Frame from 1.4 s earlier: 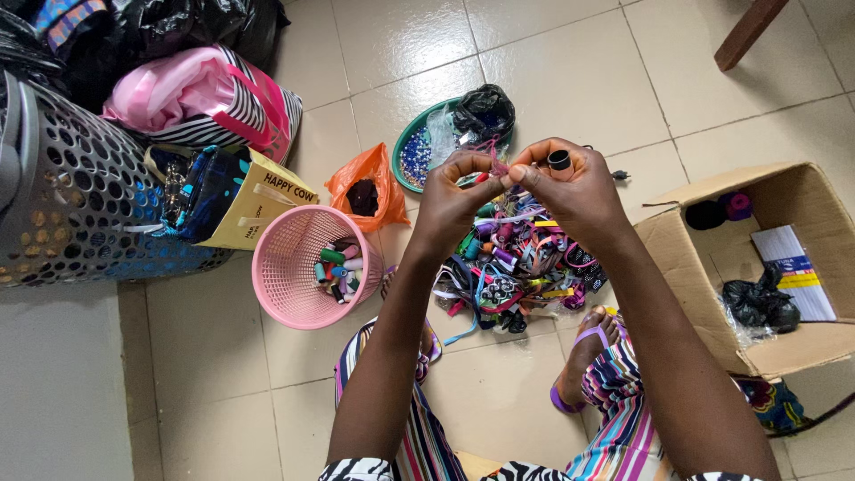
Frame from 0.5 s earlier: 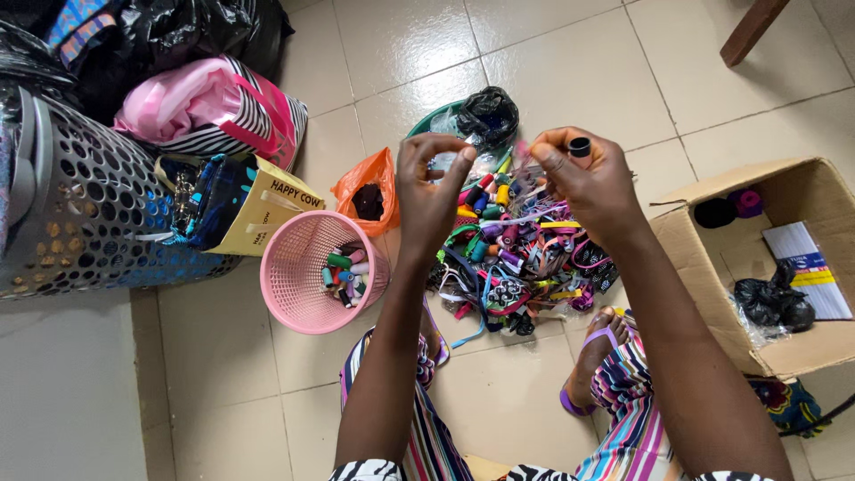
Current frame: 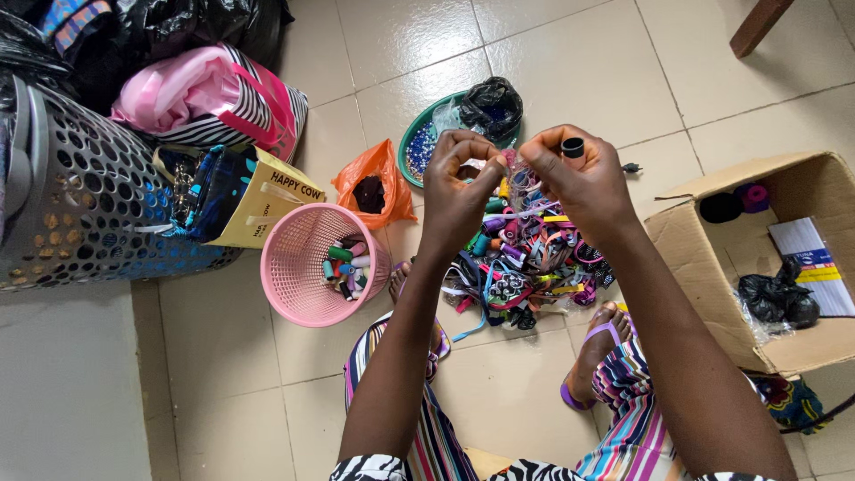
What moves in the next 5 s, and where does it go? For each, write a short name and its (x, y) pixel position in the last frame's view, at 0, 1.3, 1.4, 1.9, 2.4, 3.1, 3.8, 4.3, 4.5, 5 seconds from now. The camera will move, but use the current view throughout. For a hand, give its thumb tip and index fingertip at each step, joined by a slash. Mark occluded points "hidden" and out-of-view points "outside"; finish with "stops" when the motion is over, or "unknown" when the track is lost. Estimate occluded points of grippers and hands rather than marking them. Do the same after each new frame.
peach thread spool with black core: (573, 152) (577, 152) (571, 160) (562, 157) (566, 155) (563, 153) (587, 146) (556, 166) (568, 152) (545, 167)
tangle of pink thread: (512, 160) (522, 173) (517, 167) (515, 152) (509, 157) (509, 160) (511, 157) (506, 153) (510, 158) (492, 164)
left hand: (503, 159)/(497, 165) (509, 176)/(507, 180) (497, 163)/(502, 170) (501, 161)/(503, 160) (500, 167)/(506, 171) (493, 160)/(505, 164) (497, 160)/(486, 104) (504, 154)/(498, 121) (497, 152)/(490, 132) (475, 150)/(480, 133)
right hand: (531, 149)/(527, 158) (540, 157)/(538, 163) (537, 166)/(536, 169) (522, 155)/(517, 161) (525, 157)/(520, 161) (538, 150)/(536, 156) (552, 131)/(553, 128) (515, 162)/(510, 160) (529, 148)/(525, 154) (508, 171)/(507, 169)

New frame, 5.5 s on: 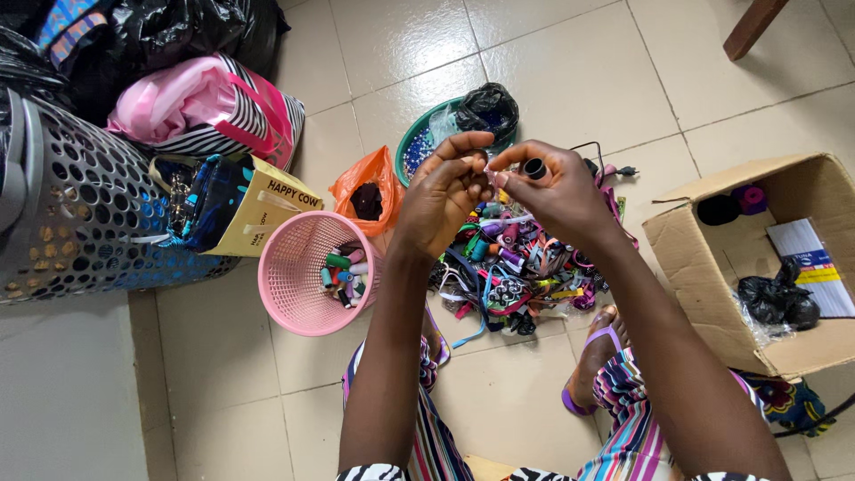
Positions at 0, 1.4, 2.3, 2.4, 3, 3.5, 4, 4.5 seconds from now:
peach thread spool with black core: (536, 171) (565, 151) (571, 139) (584, 141) (593, 159) (697, 110) (697, 108) (589, 169)
tangle of pink thread: (492, 175) (499, 161) (491, 154) (466, 153) (414, 152) (365, 156) hidden hidden
left hand: (467, 162)/(483, 139) (483, 158)/(494, 167) (465, 159)/(448, 164) (440, 144)/(421, 150) (385, 128)/(399, 149) (335, 141)/(354, 156) (468, 197)/(462, 176) (507, 166)/(495, 167)
right hand: (498, 177)/(493, 168) (521, 152)/(518, 152) (531, 141)/(523, 146) (545, 145)/(537, 140) (558, 171)/(541, 168) (671, 114)/(652, 121) (667, 126)/(650, 122) (552, 174)/(565, 155)

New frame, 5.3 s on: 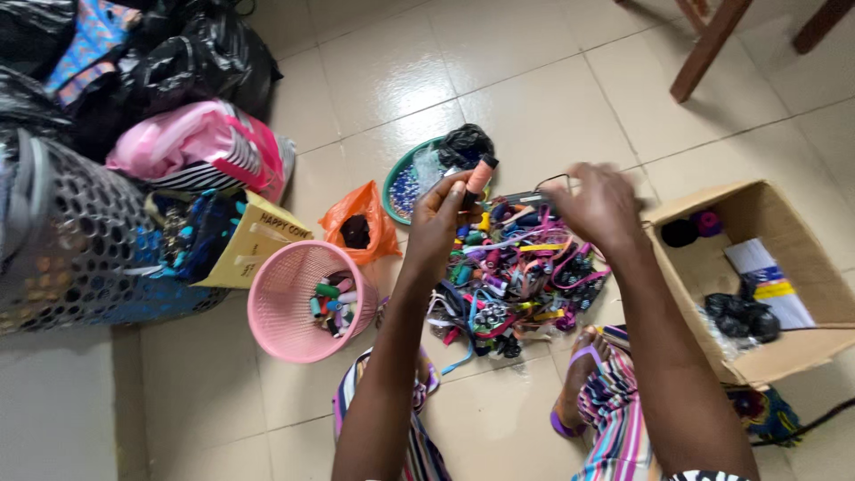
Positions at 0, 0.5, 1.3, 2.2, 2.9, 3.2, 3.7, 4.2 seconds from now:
peach thread spool with black core: (478, 179) (473, 193) (477, 200) hidden hidden hidden hidden (503, 215)
left hand: (460, 184)/(476, 174) (446, 183)/(463, 176) (451, 172)/(461, 191) (473, 195)/(465, 207) (524, 273)/(520, 277) (526, 272)/(513, 269) (446, 208)/(441, 202) (470, 212)/(478, 201)
right hand: (545, 186)/(564, 182) (491, 199)/(489, 167) (485, 216)/(473, 196) (501, 241)/(501, 234) (500, 259)/(499, 260) (491, 270)/(496, 269) (487, 241)/(493, 236) (527, 221)/(523, 204)

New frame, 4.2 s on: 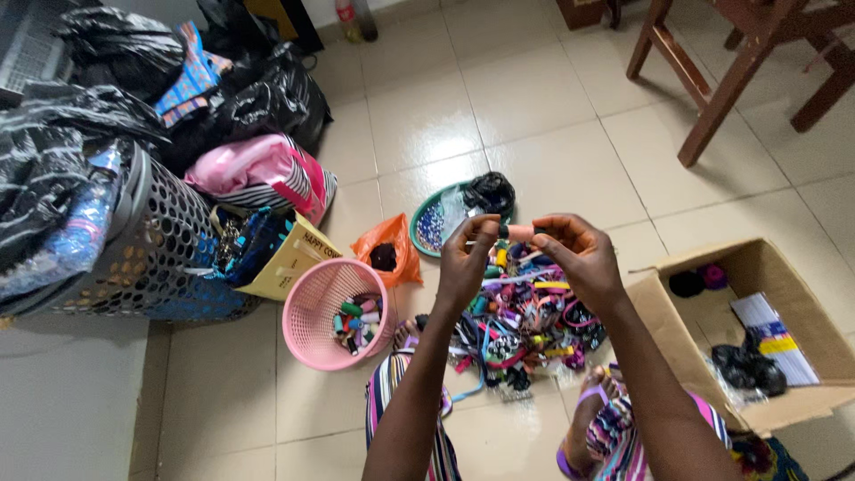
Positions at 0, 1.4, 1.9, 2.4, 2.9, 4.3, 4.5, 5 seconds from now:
peach thread spool with black core: (520, 232) (514, 238) (508, 231) (503, 230) (504, 229) (492, 243) (485, 219) (486, 225)
left hand: (492, 227)/(498, 221) (496, 231)/(496, 240) (490, 223)/(492, 234) (483, 219)/(489, 230) (486, 216)/(489, 229) (487, 230)/(473, 238) (469, 206)/(477, 219) (473, 211)/(481, 222)
right hand: (540, 238)/(537, 224) (509, 263)/(505, 273) (503, 257)/(496, 265) (493, 257)/(489, 267) (498, 255)/(491, 259) (515, 224)/(506, 235) (491, 252)/(486, 260) (486, 258)/(481, 266)

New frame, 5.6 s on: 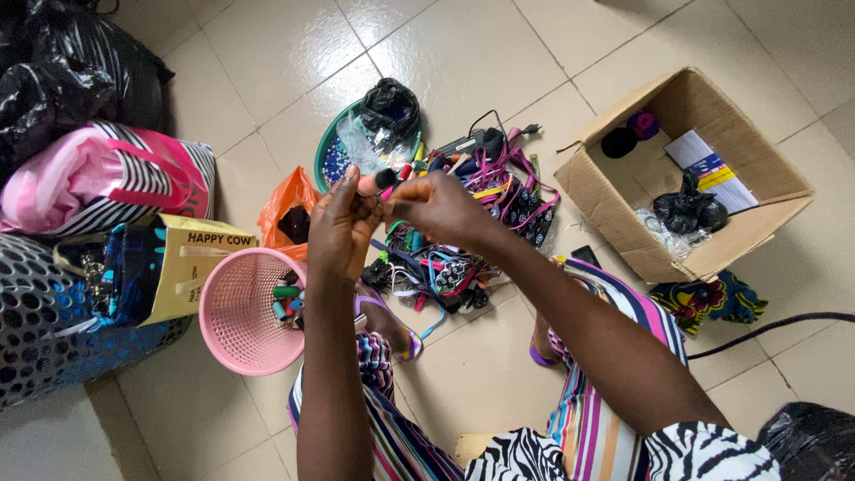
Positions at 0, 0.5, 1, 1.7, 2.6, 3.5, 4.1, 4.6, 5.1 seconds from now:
peach thread spool with black core: (374, 183) (380, 183) (386, 199) (377, 184) (393, 213) (371, 207) (366, 186) (385, 184) (374, 191)
left hand: (346, 170)/(364, 183) (353, 171)/(364, 188) (369, 191)/(365, 205) (353, 173)/(356, 185) (376, 190)/(373, 213) (353, 184)/(355, 198) (343, 173)/(349, 188) (355, 163)/(368, 183) (345, 168)/(356, 190)
right hand: (388, 210)/(389, 220) (379, 212)/(380, 216) (390, 190)/(387, 197) (379, 206)/(381, 215) (399, 181)/(397, 190) (383, 210)/(378, 216) (382, 204)/(380, 213) (390, 216)/(392, 220) (379, 227)/(384, 237)

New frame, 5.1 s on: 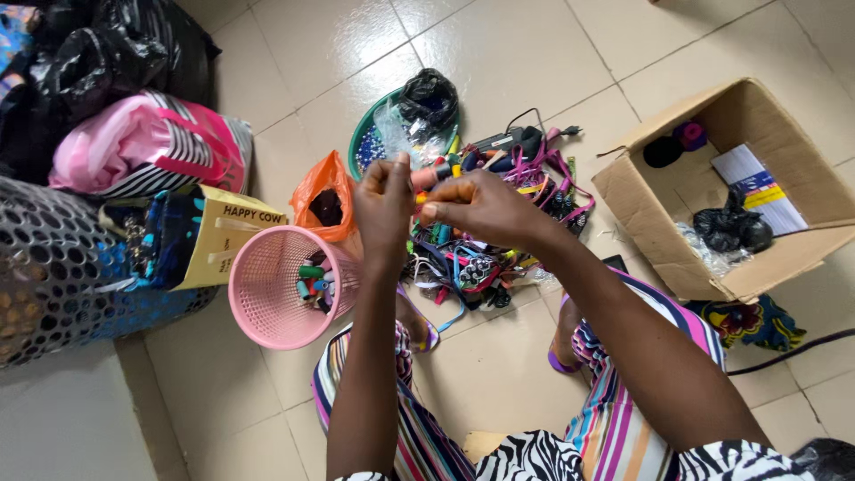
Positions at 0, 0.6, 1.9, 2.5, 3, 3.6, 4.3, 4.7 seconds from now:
peach thread spool with black core: (426, 178) (435, 177) (421, 175) (429, 180) (435, 193) (449, 195) (443, 192) (442, 199)
left hand: (402, 153)/(409, 175) (411, 155)/(411, 179) (392, 150)/(395, 183) (407, 155)/(406, 183) (423, 160)/(412, 189) (436, 166)/(425, 194) (425, 160)/(414, 186) (428, 164)/(419, 195)
right hand: (429, 214)/(430, 224) (436, 210)/(438, 224) (423, 209)/(432, 214) (433, 203)/(419, 198) (450, 174)/(445, 189) (459, 169)/(454, 184) (454, 184)/(449, 200) (456, 176)/(452, 192)

